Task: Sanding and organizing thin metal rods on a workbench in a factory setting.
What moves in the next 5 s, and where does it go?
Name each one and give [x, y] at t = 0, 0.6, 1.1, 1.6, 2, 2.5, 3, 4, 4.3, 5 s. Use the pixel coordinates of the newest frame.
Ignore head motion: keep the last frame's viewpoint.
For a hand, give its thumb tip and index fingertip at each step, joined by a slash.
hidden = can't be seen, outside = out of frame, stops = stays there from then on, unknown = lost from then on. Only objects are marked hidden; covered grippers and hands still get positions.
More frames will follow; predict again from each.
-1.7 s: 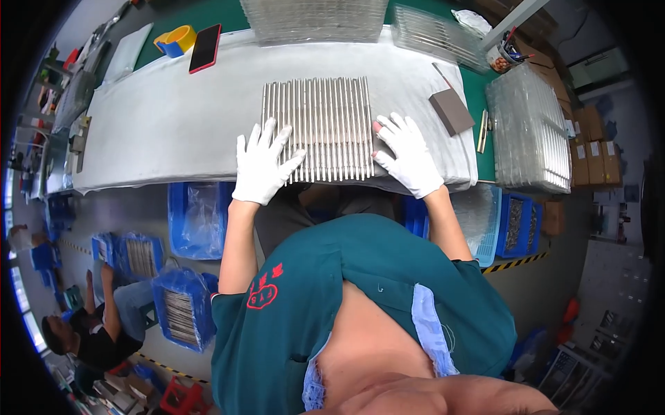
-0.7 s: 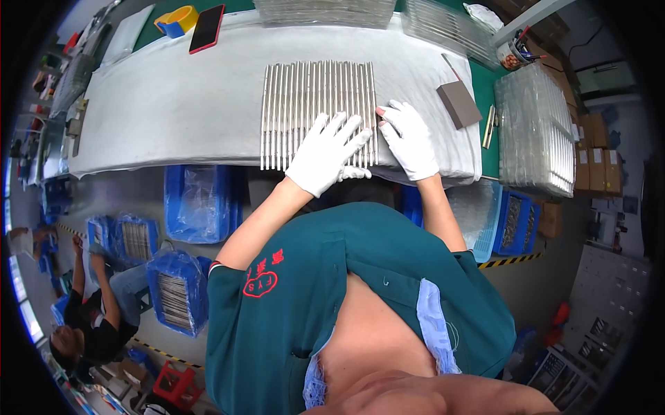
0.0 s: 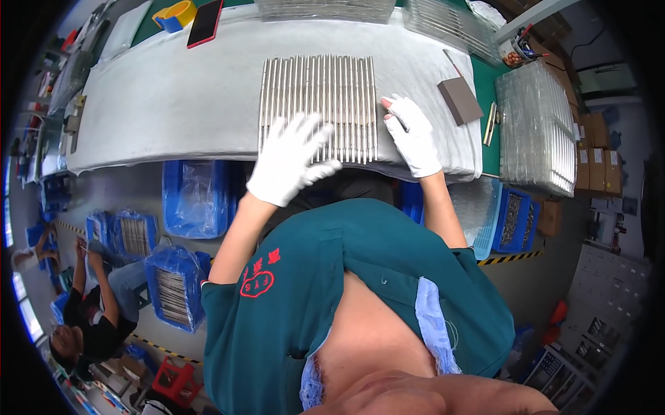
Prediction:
row of thin metal rods: [318, 109] [317, 108] [325, 109] [330, 108] [338, 108] [348, 107] [334, 107] [316, 107] stops
left hand: [331, 163]/[323, 125] [240, 106]/[236, 95] [242, 105]/[237, 97] [246, 105]/[239, 96] [297, 118]/[279, 92] [357, 134]/[352, 98] [299, 127]/[299, 101] [226, 165]/[230, 163] unknown
right hand: [385, 119]/[383, 102] [327, 149]/[318, 114] [337, 157]/[329, 119] [324, 172]/[315, 127] [361, 172]/[366, 127] [365, 160]/[375, 119] [371, 149]/[375, 111] [386, 233]/[378, 223] [398, 254]/[394, 250] [384, 240]/[379, 238]

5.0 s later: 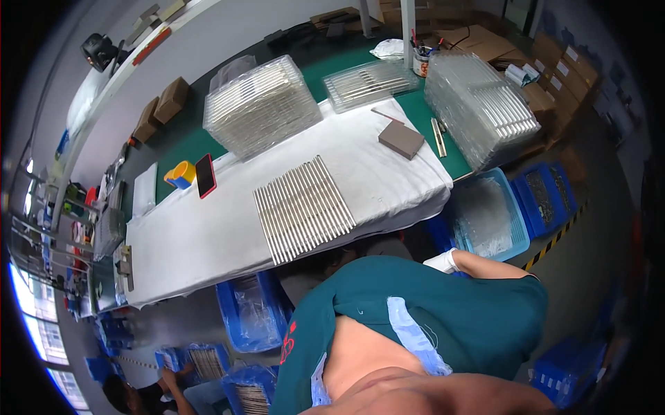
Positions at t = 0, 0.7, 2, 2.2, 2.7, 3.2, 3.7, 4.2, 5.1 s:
right hand: [419, 288]/[416, 289] [404, 278]/[402, 274] [401, 277]/[396, 282] [402, 280]/[396, 284] [405, 282]/[400, 285] [402, 279]/[398, 282] [397, 281]/[393, 284] [394, 277]/[391, 278] [365, 206]/[361, 204]

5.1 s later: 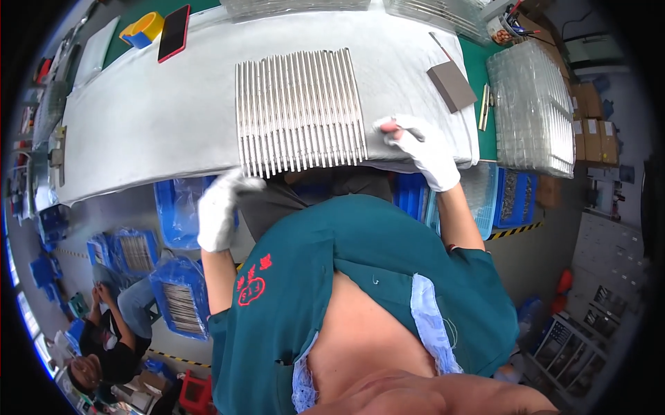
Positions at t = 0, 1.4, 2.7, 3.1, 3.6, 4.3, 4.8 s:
row of thin metal rods: [299, 112] [297, 113] [299, 112] [308, 113] [313, 111] [318, 109] [322, 108]
left hand: [234, 182]/[245, 165] [232, 108]/[230, 94] [231, 107]/[229, 94] [231, 106]/[230, 93] [230, 107]/[229, 93] [233, 107]/[231, 93] [283, 113]/[278, 95]
right hand: [388, 139]/[380, 132] [338, 183]/[342, 116] [352, 178]/[346, 123] [302, 187]/[280, 134] [297, 190]/[273, 138] [349, 175]/[349, 117] [346, 179]/[344, 121]

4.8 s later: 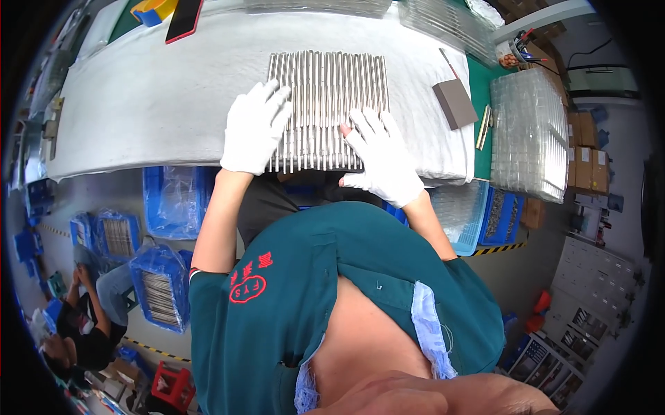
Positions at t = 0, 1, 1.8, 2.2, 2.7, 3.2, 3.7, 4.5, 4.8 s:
gray-brown sanding block: [455, 104] [468, 88] [378, 93] [335, 76] [322, 72] [338, 69] [314, 75] [449, 106] [449, 113]
left hand: [287, 109]/[284, 91] [310, 170]/[324, 127] [335, 183]/[334, 145] [336, 185]/[335, 147] [334, 183]/[330, 149] [338, 183]/[331, 145] [338, 182]/[326, 146] [328, 187]/[326, 144] [329, 183]/[327, 137]
right hand: [341, 183]/[346, 125] [450, 107]/[479, 86] [396, 107]/[400, 81] [357, 87]/[345, 60] [346, 77]/[329, 57] [358, 76]/[344, 55] [347, 81]/[333, 59] [459, 120]/[468, 98] [443, 127]/[460, 98]

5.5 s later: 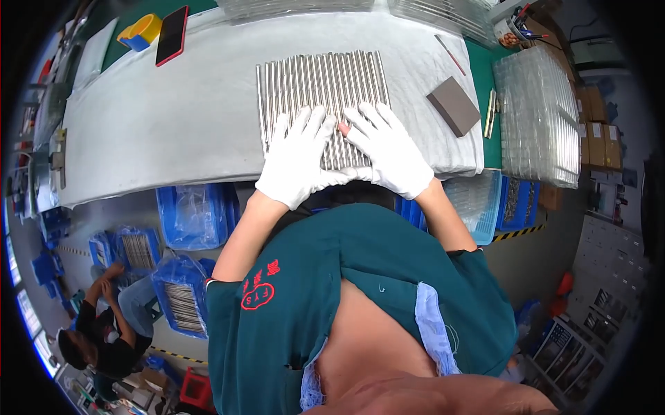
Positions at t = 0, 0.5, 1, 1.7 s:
row of thin metal rods: [324, 111] [306, 112] [324, 110] [296, 117]
left hand: [348, 174]/[327, 116] [305, 170]/[288, 121] [346, 173]/[330, 121] [257, 141]/[230, 112]
right hand: [346, 172]/[343, 124] [314, 184]/[297, 138] [352, 182]/[339, 133] [361, 157]/[368, 106]

